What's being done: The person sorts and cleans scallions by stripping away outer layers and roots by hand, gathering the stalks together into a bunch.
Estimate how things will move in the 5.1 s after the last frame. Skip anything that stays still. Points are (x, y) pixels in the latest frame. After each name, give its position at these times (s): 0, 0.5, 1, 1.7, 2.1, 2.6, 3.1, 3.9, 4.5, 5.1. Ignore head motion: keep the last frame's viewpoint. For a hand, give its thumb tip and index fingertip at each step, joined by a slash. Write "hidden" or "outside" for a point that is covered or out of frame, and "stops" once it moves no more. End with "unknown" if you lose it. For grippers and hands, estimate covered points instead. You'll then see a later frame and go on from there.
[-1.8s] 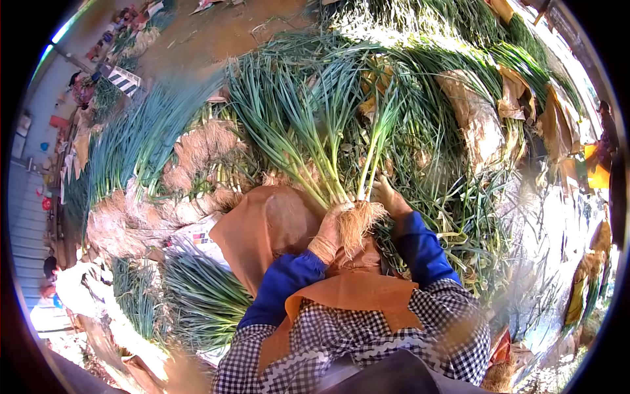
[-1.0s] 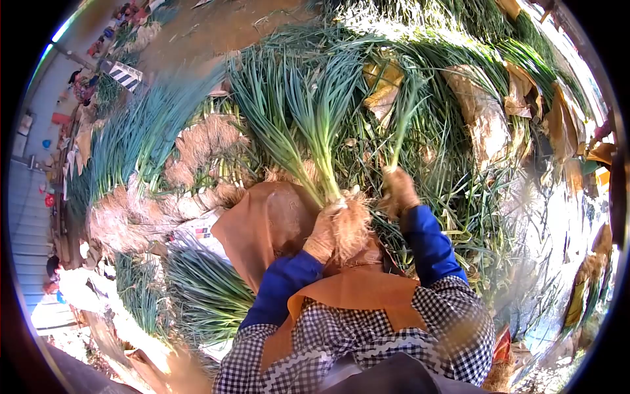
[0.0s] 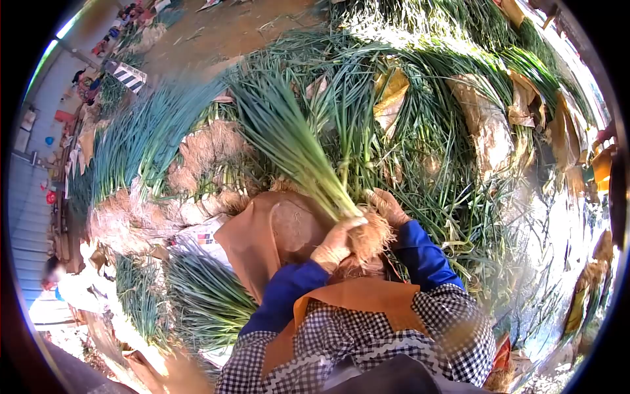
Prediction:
bunch of peeled scallions: (310, 167) (319, 169) (320, 169) (318, 166) (323, 166) (322, 161) (319, 165) (329, 169) (325, 164) (201, 177)
left hand: (361, 221)/(365, 216) (363, 221)/(365, 214) (357, 217)/(363, 208) (337, 208)/(354, 202) (344, 210)/(354, 208) (329, 205)/(347, 197) (344, 207)/(356, 205) (368, 218)/(373, 216) (375, 218)/(378, 218) (208, 265)/(231, 250)
right hand: (368, 193)/(363, 196) (358, 185)/(364, 187) (434, 199)/(437, 189) (394, 243)/(405, 249) (359, 200)/(354, 199) (399, 202)/(404, 188) (398, 193)/(390, 203) (379, 198)/(382, 196) (320, 137)/(322, 142) (310, 177)/(295, 160)

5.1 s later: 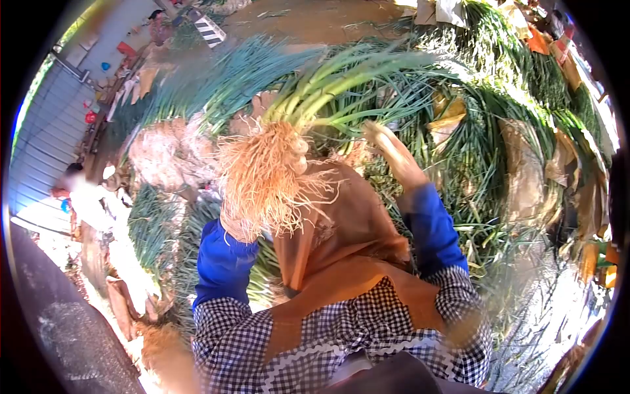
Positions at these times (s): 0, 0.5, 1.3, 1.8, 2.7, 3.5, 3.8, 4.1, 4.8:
bunch of peeled scallions: (315, 94) (259, 115) (275, 121) (265, 129) (188, 166) (198, 261) (230, 264) (229, 243) (229, 243)
clump of stripped leaves: hidden hidden hidden hidden hidden hidden hidden (394, 194) (474, 273)
left hand: (284, 166)/(310, 162) (204, 186)/(235, 169) (215, 175)/(257, 156) (197, 168)/(248, 145) (158, 221)/(191, 188) (251, 293)/(250, 285) (295, 274)/(293, 272) (281, 268)/(278, 266) (282, 287)/(278, 280)
right hand: (382, 139)/(370, 126) (263, 142)/(274, 146) (304, 126)/(298, 124) (433, 198)/(434, 192) (333, 180)/(320, 181) (194, 252)/(195, 247) (257, 274)/(262, 262) (281, 239)/(269, 228) (453, 299)/(459, 296)

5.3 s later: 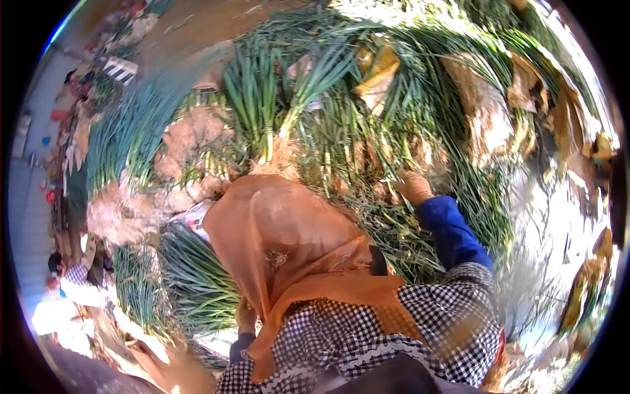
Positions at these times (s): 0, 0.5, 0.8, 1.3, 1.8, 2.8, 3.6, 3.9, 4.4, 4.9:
bundle of unpeeled scallions: (408, 133) (408, 133) (408, 133) (408, 133) (418, 120) (337, 86) (343, 90) (309, 86) (316, 78) (279, 90)
left hand: (254, 302)/(250, 298) (194, 226)/(193, 219) (254, 149)/(251, 144) (275, 158)/(253, 145) (276, 155)/(254, 144) (384, 112)/(398, 107) (348, 127)/(348, 127) (279, 126)/(282, 122) (350, 116)/(366, 116) (374, 134)/(391, 106)
right hand: (398, 195)/(404, 188) (397, 212)/(398, 206) (282, 146)/(281, 144) (420, 132)/(423, 134) (403, 133)/(412, 131) (408, 122)/(404, 122) (374, 113)/(376, 110) (311, 113)/(317, 96) (430, 132)/(436, 133) (425, 129)/(441, 133)

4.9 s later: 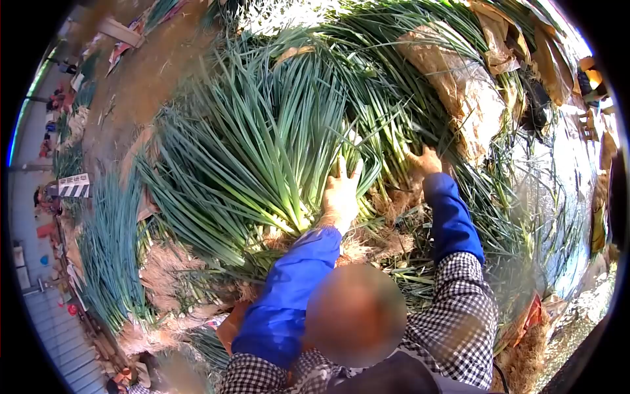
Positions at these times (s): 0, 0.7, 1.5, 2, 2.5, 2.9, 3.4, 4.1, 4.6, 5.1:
handful of unpeeled scallions: (320, 148) (303, 184) (294, 287) (289, 191) (289, 191) (289, 191) (289, 191) hidden hidden hidden
large bundle of scallions with matted roots: (389, 128) (389, 128) (389, 128) (389, 128) (384, 145) (375, 143) (381, 157) (327, 311) (257, 194) (251, 212)
left hand: (349, 200)/(357, 157) (341, 223)/(313, 192) outside/(317, 386) (214, 262)/(165, 263) (395, 197)/(378, 174) (390, 175)/(383, 182) (381, 188)/(371, 174) outside/(305, 392) (282, 258)/(251, 239) (225, 320)/(210, 303)
right hand: (406, 153)/(424, 144) (390, 173)/(410, 152) outside/(344, 345) (384, 175)/(387, 163) (412, 152)/(407, 158) (407, 155)/(396, 154) (409, 169)/(393, 171) (380, 346)/(353, 302) (308, 168)/(308, 152) (372, 259)/(375, 246)

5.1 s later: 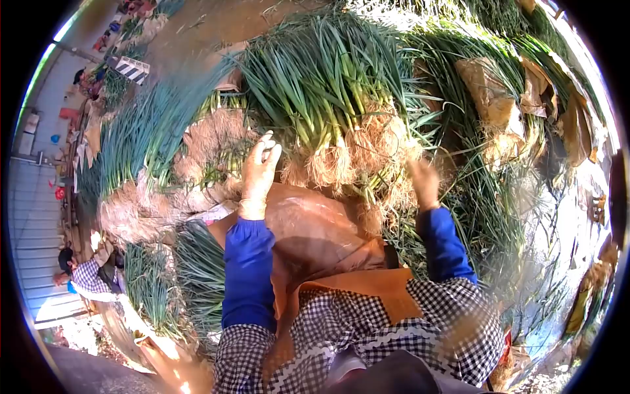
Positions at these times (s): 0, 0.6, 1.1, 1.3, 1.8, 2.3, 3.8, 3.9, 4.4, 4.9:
small handful of scallions: (372, 187) (398, 210) (537, 268) (575, 246) (351, 116) (357, 122) hidden hidden hidden hidden
left hand: (283, 148)/(275, 135) (366, 193)/(364, 177) (547, 268)/(539, 247) (607, 220)/(610, 197) (326, 168)/(321, 152) (372, 196)/(374, 187) (358, 194)/(367, 192) (359, 198)/(367, 193) (365, 201)/(370, 196) (359, 203)/(364, 199)
right hand: (407, 163)/(409, 161) (422, 262)/(418, 258) (479, 393)/(490, 377) (501, 362)/(520, 326) (367, 159)/(378, 154) (368, 160)/(381, 163) (436, 198)/(442, 199) (379, 189)/(388, 187) (359, 212)/(357, 205) (363, 189)/(364, 189)

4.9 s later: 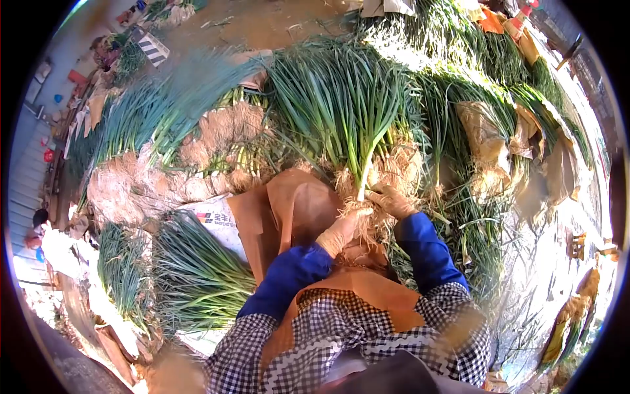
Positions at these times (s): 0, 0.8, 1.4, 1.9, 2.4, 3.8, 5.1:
small bunch of peeled scallions: (366, 163) (341, 168) (353, 173) (350, 170) (347, 166) (332, 171) (346, 165)
single thin scallion: hidden hidden (395, 164) (471, 184) hidden hidden hidden
left hand: (368, 207)/(372, 204) (360, 213)/(366, 210) (375, 215)/(380, 210) (360, 208)/(367, 209) (359, 212)/(363, 215) (365, 212)/(369, 207) (355, 207)/(363, 206)
right hand: (373, 195)/(371, 196) (376, 178)/(374, 183) (390, 201)/(384, 201) (475, 222)/(472, 227) (351, 181)/(347, 174) (359, 167)/(358, 167) (437, 194)/(435, 195)

